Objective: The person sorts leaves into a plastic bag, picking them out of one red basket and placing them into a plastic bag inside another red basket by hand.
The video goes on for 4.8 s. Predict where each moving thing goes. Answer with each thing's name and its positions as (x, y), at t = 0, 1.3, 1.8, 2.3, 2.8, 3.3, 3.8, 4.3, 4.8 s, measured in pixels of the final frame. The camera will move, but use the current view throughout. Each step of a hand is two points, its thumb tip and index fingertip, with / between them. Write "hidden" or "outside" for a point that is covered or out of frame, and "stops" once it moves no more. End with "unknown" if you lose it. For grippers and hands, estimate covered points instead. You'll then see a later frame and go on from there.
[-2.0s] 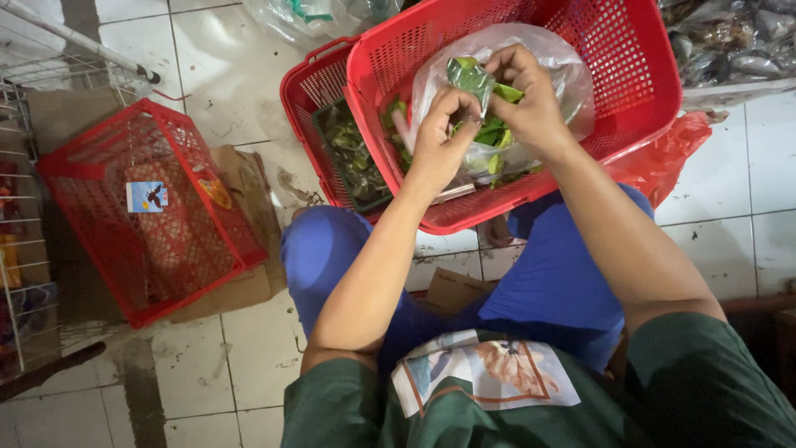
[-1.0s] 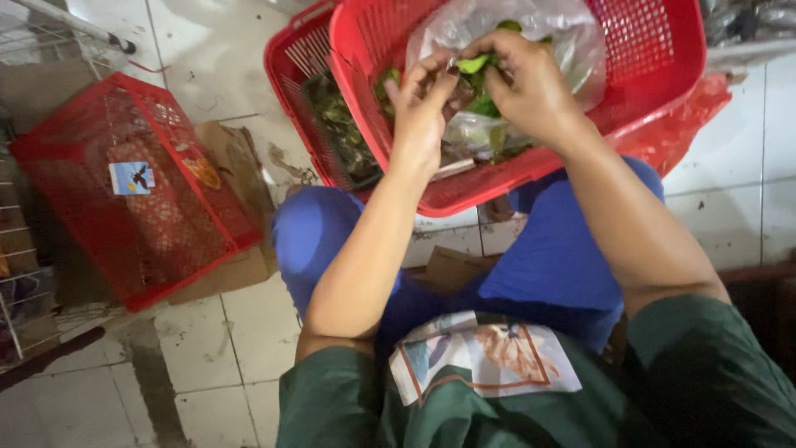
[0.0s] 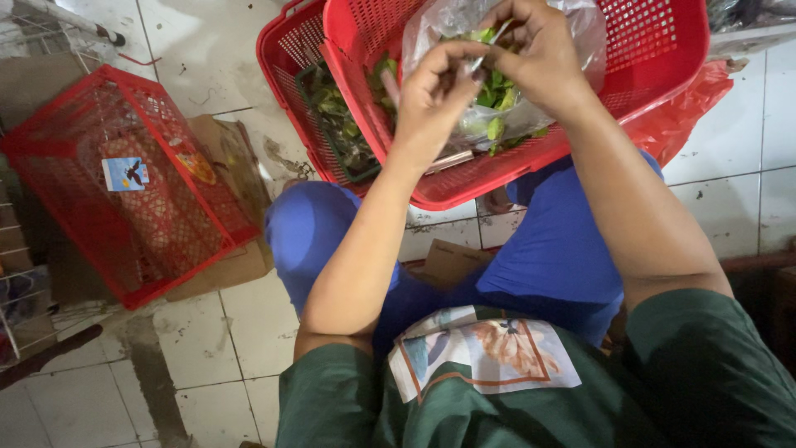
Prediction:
small clear plastic bag: (480, 62) (457, 60) (442, 55) (408, 51) (425, 59) (425, 63) (424, 64) (430, 63) (443, 61)
handful of green leaves: hidden hidden hidden hidden hidden (490, 50) (508, 44) (514, 26) (473, 52)
left hand: (481, 84)/(481, 54) (447, 67)/(448, 33) (418, 66)/(403, 47) (392, 34)/(387, 31) (418, 45)/(401, 50) (419, 44)/(399, 43) (421, 67)/(414, 58) (421, 44)/(421, 47) (438, 44)/(442, 38)
right hand: (482, 51)/(488, 29) (473, 55)/(472, 29) (480, 67)/(481, 39) (503, 135)/(503, 113) (493, 74)/(492, 65) (491, 92)/(478, 79) (513, 67)/(507, 38) (512, 46)/(520, 23) (464, 79)/(463, 55)

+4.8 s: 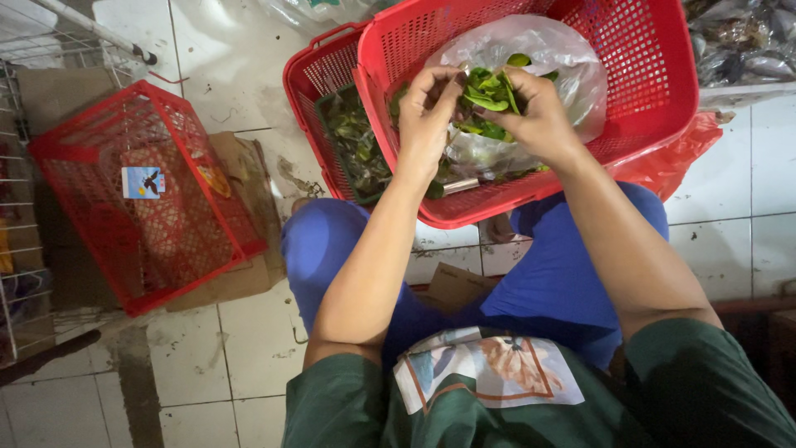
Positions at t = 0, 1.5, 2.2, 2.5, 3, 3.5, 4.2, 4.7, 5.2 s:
small clear plastic bag: (463, 97) (464, 111) (474, 110) (485, 111) (462, 103) (463, 105) (461, 101) (467, 101) (463, 95)
handful of green leaves: (490, 91) (486, 104) (500, 102) (499, 106) (481, 90) (471, 98) (470, 94) stops
left hand: (459, 82)/(463, 77) (462, 97)/(460, 84) (467, 93)/(482, 81) (477, 107)/(482, 93) (446, 88)/(451, 83) (452, 94)/(454, 82) (449, 91)/(454, 81) (446, 94)/(449, 81) (443, 90)/(445, 78)
right hand: (481, 114)/(481, 93) (491, 102)/(492, 82) (499, 105)/(508, 84) (502, 108)/(508, 86) (496, 95)/(493, 74) (483, 105)/(478, 91) (472, 122)/(472, 105) (510, 99)/(513, 90) unknown

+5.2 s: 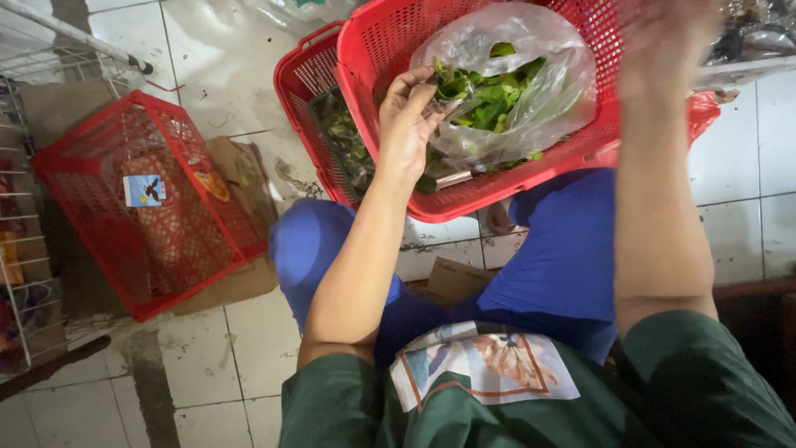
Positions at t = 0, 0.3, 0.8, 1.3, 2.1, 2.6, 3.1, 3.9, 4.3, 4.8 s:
small clear plastic bag: (448, 90) (450, 92) (460, 91) (459, 83) (478, 74) (462, 82) (463, 78) (476, 61) (469, 60) (454, 74)
handful of green leaves: (451, 83) (454, 85) (469, 90) (467, 83) (478, 69) (467, 82) (465, 73) (477, 51) (470, 51) (453, 65)
left hand: (428, 85)/(429, 73) (430, 87)/(430, 72) (451, 104)/(447, 77) (448, 97)/(443, 81) (477, 112)/(467, 84) (459, 96)/(449, 80) (462, 100)/(456, 82) (471, 100)/(457, 82) (476, 99)/(464, 82) (444, 90)/(429, 77)

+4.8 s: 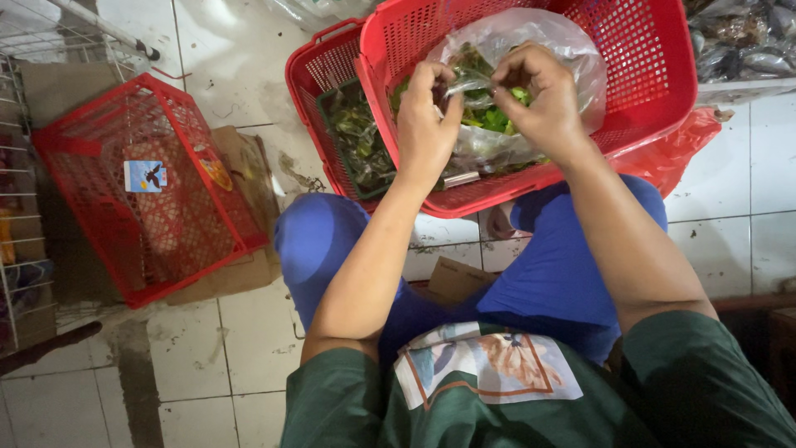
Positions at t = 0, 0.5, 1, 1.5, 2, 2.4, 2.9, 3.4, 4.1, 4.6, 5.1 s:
small clear plastic bag: (470, 77) (473, 96) (492, 100) (493, 96) (486, 91) (488, 86) (484, 86) (479, 110) (530, 90) (541, 101) (478, 93)
handful of green leaves: (470, 68) (475, 82) (479, 95) (483, 108) (470, 101) (470, 96) (463, 96) hidden hidden hidden (469, 144)
left hand: (459, 93)/(446, 79) (463, 93)/(456, 85) (479, 101)/(476, 78) (495, 131)/(481, 71) (477, 125)/(460, 82) (473, 123)/(455, 76) (463, 120)/(444, 70) (496, 133)/(488, 82) (515, 127)/(495, 130) (515, 162)/(499, 165) (481, 114)/(483, 106)
right hand: (492, 94)/(498, 78) (482, 107)/(487, 77) (497, 96)/(502, 82) (520, 81)/(515, 62) (540, 77)/(536, 65) (542, 66)/(545, 58) (532, 60)/(535, 55) (483, 115)/(482, 106) (567, 17)/(558, 44) outside/(618, 13) (565, 12)/(555, 1)

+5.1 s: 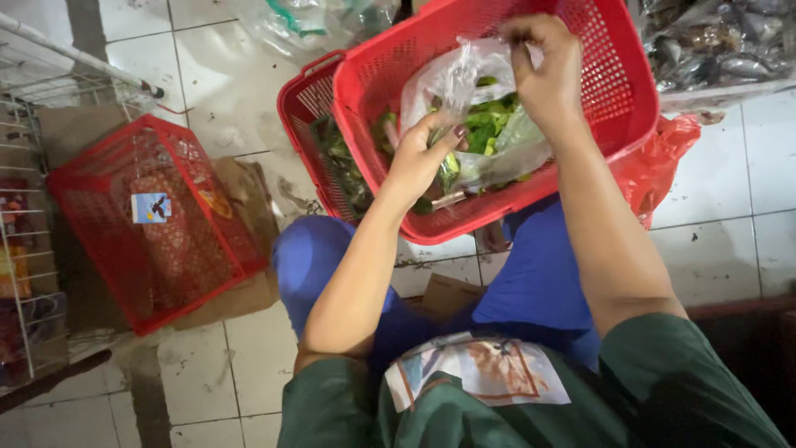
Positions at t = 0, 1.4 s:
small clear plastic bag: (453, 118) (458, 138)
handful of green leaves: (448, 164) (439, 183)
right hand: (522, 42)/(511, 33) (501, 98)/(504, 122)

